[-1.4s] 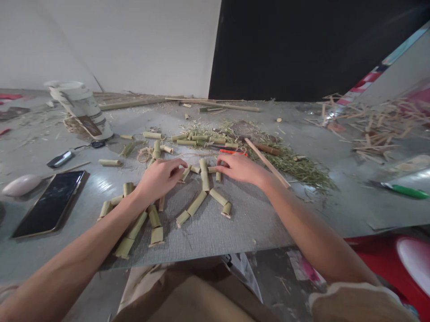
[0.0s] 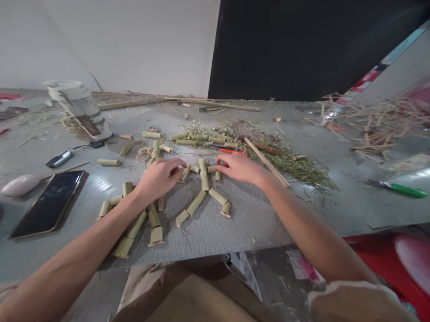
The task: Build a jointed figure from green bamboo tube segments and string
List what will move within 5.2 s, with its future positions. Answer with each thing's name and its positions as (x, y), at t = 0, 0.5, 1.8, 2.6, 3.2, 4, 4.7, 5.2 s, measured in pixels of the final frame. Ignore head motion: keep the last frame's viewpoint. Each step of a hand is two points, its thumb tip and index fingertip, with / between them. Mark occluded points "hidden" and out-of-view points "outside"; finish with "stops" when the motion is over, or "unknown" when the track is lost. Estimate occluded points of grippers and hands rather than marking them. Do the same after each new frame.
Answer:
jointed bamboo figure: (205, 181) (205, 181) (205, 181) (205, 181) (206, 181) (201, 176) (186, 178) (178, 176)
jointed bamboo figure: (134, 215) (134, 215) (134, 215) (134, 215) (134, 215) (130, 202) (125, 184) (122, 173)
short brown stick: (161, 203) (161, 203) (161, 203) (161, 203) (161, 203) (161, 203) (165, 186) (162, 191)
left hand: (181, 169)/(186, 169) (180, 169)/(185, 169) (181, 168)/(185, 169) (186, 177)/(186, 168) (165, 155)/(171, 152) (152, 230)/(157, 202) (153, 211)/(157, 182) (151, 181)/(152, 165)
right hand: (214, 168)/(219, 170) (215, 167)/(220, 170) (214, 167)/(220, 170) (215, 172)/(217, 170) (202, 163)/(203, 164) (193, 180)/(190, 160) (169, 192)/(171, 174) (161, 177)/(171, 160)

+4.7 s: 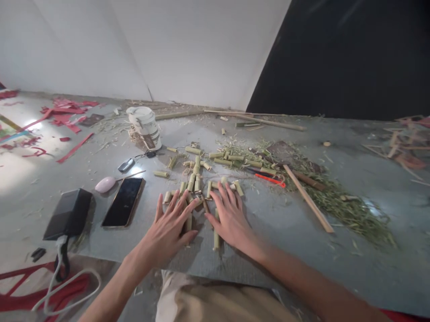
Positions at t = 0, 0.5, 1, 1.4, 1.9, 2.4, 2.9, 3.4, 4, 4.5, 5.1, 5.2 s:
jointed bamboo figure: (221, 199) (214, 195) (220, 193) (220, 193) (220, 193) (220, 193) (220, 193) (220, 193) (197, 190) (183, 178) stops
jointed bamboo figure: (178, 204) (174, 192) (157, 188) stops
short brown stick: (206, 207) (203, 212) (166, 202) stops
long green bamboo segment: hidden hidden hidden hidden hidden hidden (210, 134) (195, 114) (190, 105) (218, 136) (227, 184) (229, 184)
green bamboo segment: hidden hidden hidden hidden hidden hidden hidden hidden hidden hidden (276, 166) (285, 166)
thin green bamboo segment: hidden hidden hidden hidden hidden hidden (205, 131) (202, 122) (195, 115) hidden hidden hidden
left hand: (194, 227)/(199, 201) (193, 198)/(194, 183) (193, 155)/(191, 159) (190, 150)/(190, 150) (211, 164)/(217, 162) (217, 164)/(215, 162) (207, 139)/(203, 142) (191, 115)/(198, 117) (186, 108)/(192, 111) (216, 141)/(206, 149) (219, 188)/(220, 184) (219, 189)/(219, 184)
right hand: (207, 212)/(209, 193) (202, 198)/(210, 180) (201, 170)/(204, 174) (216, 151)/(215, 155) (283, 140)/(285, 139) (233, 158)/(231, 159) (248, 146)/(245, 147) (229, 185)/(236, 185) (189, 220)/(194, 200) (204, 191)/(208, 186) (272, 170)/(277, 173) (271, 170)/(277, 172)

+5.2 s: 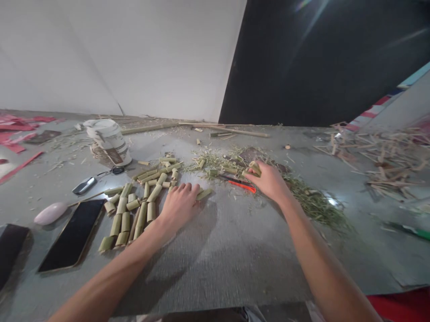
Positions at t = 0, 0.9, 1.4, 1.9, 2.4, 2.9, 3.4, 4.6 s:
green bamboo segment: (254, 169) (211, 180) (204, 194) stops
short green bamboo segment: hidden hidden hidden hidden (227, 171) (236, 178) (238, 180) (253, 177)
left hand: (195, 200)/(195, 194) (218, 215)/(224, 209) (142, 177)/(153, 170) (151, 176)/(152, 171) (132, 167)/(138, 169) (137, 156)/(145, 155) (150, 163)/(150, 159) (150, 155)/(149, 155)
right hand: (243, 174)/(249, 175) (218, 179)/(216, 180) (207, 164)/(201, 166) (213, 162)/(209, 164) (229, 174)/(228, 173) (239, 182)/(238, 182) (239, 184)/(238, 183) (250, 182)/(251, 181)

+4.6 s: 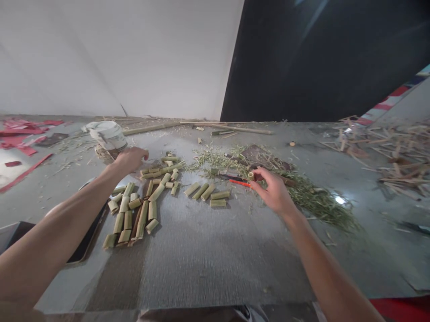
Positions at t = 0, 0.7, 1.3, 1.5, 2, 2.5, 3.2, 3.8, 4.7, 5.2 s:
thick green bamboo segment: (220, 195) (220, 195) (220, 195) (220, 195) (217, 198) (220, 199) (227, 187) (211, 219) stops
thick green bamboo segment: (218, 203) (218, 203) (216, 233) (213, 228) (216, 206) (229, 216) (229, 216) (210, 238) (214, 244) (214, 244)
short green bamboo segment: (253, 175) (235, 190) (237, 195) stops
left hand: (152, 155)/(151, 155) (192, 214)/(209, 209) (177, 199)/(182, 201) (184, 205)/(188, 204) (208, 198)/(210, 195) (194, 224)/(202, 219) (209, 200)/(213, 191) (209, 252)/(212, 251) (177, 199)/(175, 201) (183, 207)/(183, 201)
right hand: (251, 181)/(252, 180) (234, 192)/(234, 193) (213, 243)/(211, 228) (206, 232)/(206, 229) (225, 198)/(224, 201) (228, 194)/(224, 197) (234, 186)/(232, 184) (211, 205)/(207, 210) (232, 201)/(232, 203) (236, 236)/(246, 245)

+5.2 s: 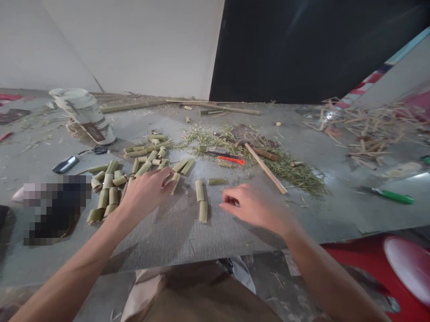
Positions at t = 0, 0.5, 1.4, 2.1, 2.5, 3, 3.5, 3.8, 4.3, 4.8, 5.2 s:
long green bamboo segment: (173, 183) (170, 193) (167, 194) (183, 189) (186, 188) (175, 189) (168, 188) (164, 187) (157, 186) (159, 186) (156, 197)
long green bamboo segment: (180, 165) (180, 165) (245, 170) (246, 172) stops
thin green bamboo segment: (166, 178) (166, 178) (166, 178) (167, 177) (174, 180) (182, 184) (190, 188) stops
thin green bamboo segment: (217, 182) (217, 182) (217, 182) (217, 175) (241, 161) (222, 183) (211, 186) stops
left hand: (172, 181)/(171, 177) (167, 198)/(171, 185) (160, 198)/(158, 201) (160, 177)/(159, 181) (179, 195)/(183, 193) (172, 190)/(173, 192) (186, 189)/(184, 190) (174, 190)/(175, 188) (153, 185)/(157, 181) (154, 187)/(157, 184) (153, 197)/(154, 198)
right hand: (224, 203)/(232, 210) (201, 165)/(192, 169) (247, 169)/(249, 172) (224, 177)/(221, 179) (244, 166)/(241, 165) (228, 184)/(224, 184) (214, 187)/(212, 186) (214, 209)/(215, 204) (203, 236)/(201, 224) (226, 193)/(221, 185) (250, 177)/(247, 176)

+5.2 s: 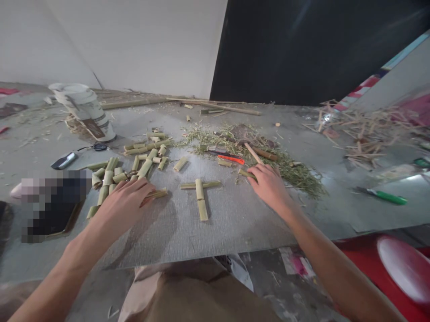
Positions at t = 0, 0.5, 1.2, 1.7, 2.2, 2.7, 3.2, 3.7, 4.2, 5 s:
long green bamboo segment: (157, 194) (175, 229) (194, 233) stops
long green bamboo segment: (247, 174) (241, 208) (217, 230) (220, 232) stops
green bamboo segment: (180, 165) (180, 165) (180, 165) (180, 165) (181, 163) (179, 167) (184, 183) (170, 170) (182, 181) (188, 188)
thin green bamboo segment: (212, 184) (212, 184) (212, 184) (212, 184) (212, 184) (213, 184) (211, 180) (222, 166) stops
short green bamboo segment: (226, 163) (226, 163) (226, 163) (226, 163) (224, 160) (214, 178) (219, 176) (227, 163) (224, 161) (223, 162)
left hand: (153, 193)/(154, 195) (172, 231)/(175, 230) (192, 238)/(194, 234) (172, 177)/(170, 172) (175, 167)/(180, 160) (179, 175)/(175, 174) (186, 187)/(187, 185) (166, 172)/(169, 170) (184, 183)/(185, 180) (186, 190)/(189, 187)
right hand: (250, 176)/(247, 174) (242, 209)/(240, 209) (221, 235)/(218, 232) (234, 170)/(234, 171) (225, 161)/(223, 163) (211, 186)/(210, 182) (214, 180)/(217, 181) (223, 168)/(223, 168) (222, 163)/(221, 165) (228, 159)/(226, 157)

